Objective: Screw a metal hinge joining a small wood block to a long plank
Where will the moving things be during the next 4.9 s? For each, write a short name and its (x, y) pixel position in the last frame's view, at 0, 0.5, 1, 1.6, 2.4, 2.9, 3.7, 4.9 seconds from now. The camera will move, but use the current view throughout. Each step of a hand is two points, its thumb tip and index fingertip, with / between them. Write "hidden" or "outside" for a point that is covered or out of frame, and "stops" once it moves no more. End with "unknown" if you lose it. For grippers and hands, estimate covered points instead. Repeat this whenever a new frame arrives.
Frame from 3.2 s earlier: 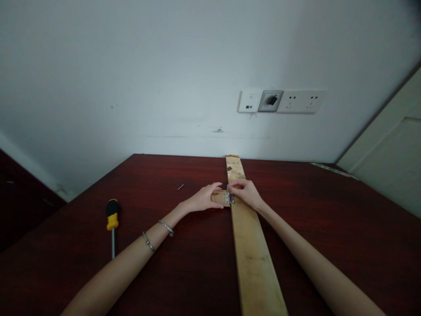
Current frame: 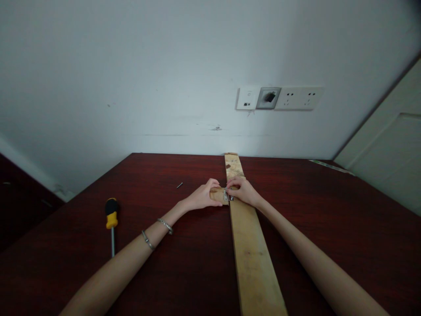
small metal screw: (180, 185) (180, 185) (180, 185) (180, 185) (180, 185) (180, 185) (180, 184) (220, 173)
left hand: (223, 207)/(220, 187) (223, 206)/(220, 187) (222, 206)/(220, 187) (222, 207)/(221, 185) (195, 175)/(196, 174) (178, 185)/(176, 185) (178, 185)/(179, 186) (220, 175)/(220, 175)
right hand: (228, 191)/(227, 192) (227, 191)/(226, 192) (229, 187)/(226, 187) (234, 179)/(232, 183) (234, 179)/(232, 183) (233, 181)/(230, 184) (233, 181)/(230, 185) (224, 175)/(221, 174)

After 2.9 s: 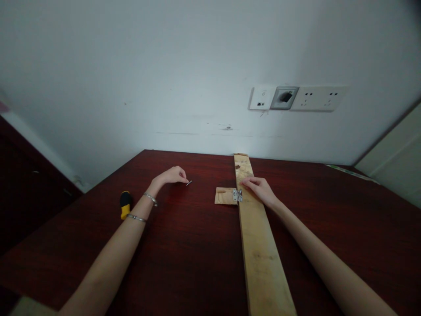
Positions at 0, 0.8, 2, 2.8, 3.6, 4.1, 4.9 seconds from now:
small metal screw: (189, 183) (190, 182) (232, 172) (233, 176) (235, 178) (244, 187) (237, 194)
left hand: (187, 182)/(185, 183) (187, 182)/(188, 184) (231, 175)/(231, 175) (234, 177)/(233, 176) (235, 179)/(235, 178) (233, 211)/(231, 183) (229, 207)/(228, 182)
right hand: (243, 182)/(240, 184) (243, 182)/(240, 185) (235, 175)/(231, 174) (234, 176)/(232, 176) (237, 176)/(235, 177) (244, 185)/(244, 186) (237, 193)/(236, 194)

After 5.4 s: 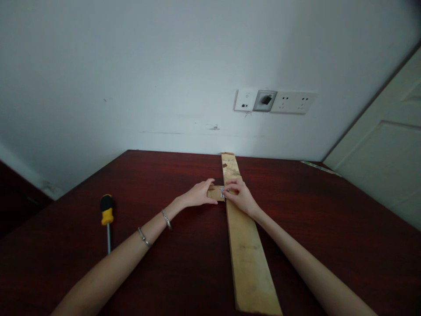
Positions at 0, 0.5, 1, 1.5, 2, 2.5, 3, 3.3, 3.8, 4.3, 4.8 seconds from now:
left hand: (218, 205)/(217, 181) (218, 204)/(216, 182) (218, 203)/(216, 183) (218, 204)/(215, 186) (218, 203)/(212, 188) (218, 203)/(211, 188) (218, 203)/(211, 188) (217, 203)/(211, 188) (218, 203)/(212, 188) (217, 204)/(217, 184) (215, 205)/(217, 182)
right hand: (223, 192)/(223, 192) (223, 192)/(223, 193) (223, 193)/(223, 194) (224, 193)/(224, 195) (224, 193)/(223, 195) (224, 194)/(223, 196) (223, 195)/(222, 196) (224, 195)/(223, 196) (224, 194)/(222, 189) (240, 179)/(235, 179) (241, 180)/(236, 180)

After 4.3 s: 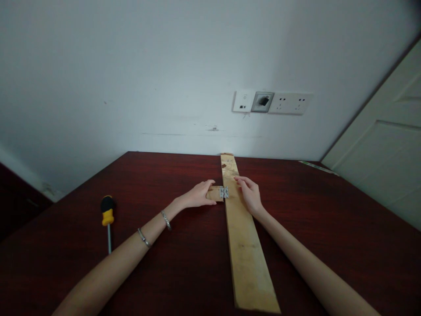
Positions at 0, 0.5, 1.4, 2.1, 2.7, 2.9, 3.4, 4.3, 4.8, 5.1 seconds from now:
black and yellow screwdriver: (108, 219) (108, 219) (108, 219) (108, 221) (111, 220) (111, 219) (166, 176) (239, 173) (240, 173) (246, 166)
left hand: (216, 204)/(216, 184) (215, 205)/(216, 182) (137, 177)/(137, 175) (116, 199)/(106, 205) (120, 203)/(111, 206) (123, 200)/(114, 204) (174, 153)/(171, 147) (247, 152)/(242, 139) (249, 154)/(244, 140) (235, 145)/(232, 140)
right hand: (239, 179)/(234, 179) (239, 180)/(235, 180) (237, 183)/(233, 182) (236, 184)/(232, 182) (236, 185)/(232, 182) (236, 184)/(232, 182) (241, 171)/(237, 170) (241, 166)/(244, 155) (239, 165)/(244, 153) (246, 157)/(250, 147)

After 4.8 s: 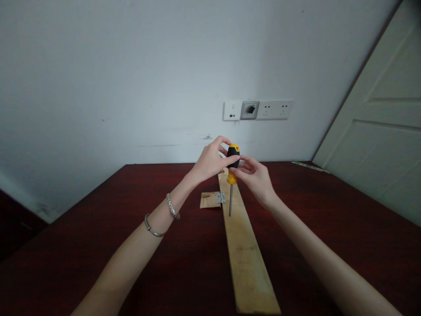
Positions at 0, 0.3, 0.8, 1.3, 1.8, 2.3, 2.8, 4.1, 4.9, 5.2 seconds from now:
black and yellow screwdriver: (232, 176) (236, 170) (231, 160) (225, 164) stops
left hand: (238, 158)/(233, 146) (225, 152)/(222, 147) (205, 167)/(205, 167) (199, 175)/(200, 174) (198, 179)/(200, 180) stops
right hand: (230, 169)/(234, 158) (236, 162)/(239, 152) (231, 155)/(236, 144) (225, 162)/(229, 150) (224, 163)/(228, 151) (225, 163)/(228, 151) (225, 163)/(228, 151) (223, 164)/(228, 152) (222, 163)/(232, 145) (227, 161)/(231, 143)

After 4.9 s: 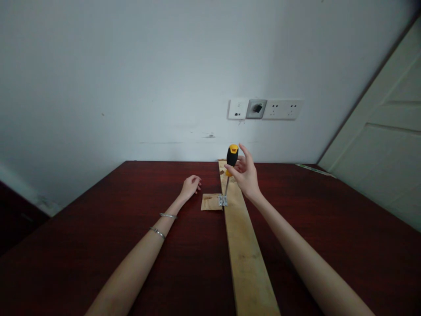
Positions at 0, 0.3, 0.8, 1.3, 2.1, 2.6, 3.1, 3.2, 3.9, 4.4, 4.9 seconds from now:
left hand: (199, 180)/(201, 181) (201, 181)/(203, 182) (209, 174)/(211, 173) (230, 173)/(228, 165) (227, 172)/(222, 167) (213, 173)/(211, 173) (198, 174)/(198, 176) (197, 174)/(198, 177) stops
right hand: (227, 166)/(238, 147) (232, 164)/(236, 145) (225, 166)/(231, 155) (224, 166)/(233, 154) (229, 161)/(228, 154) (225, 164)/(230, 157) unknown

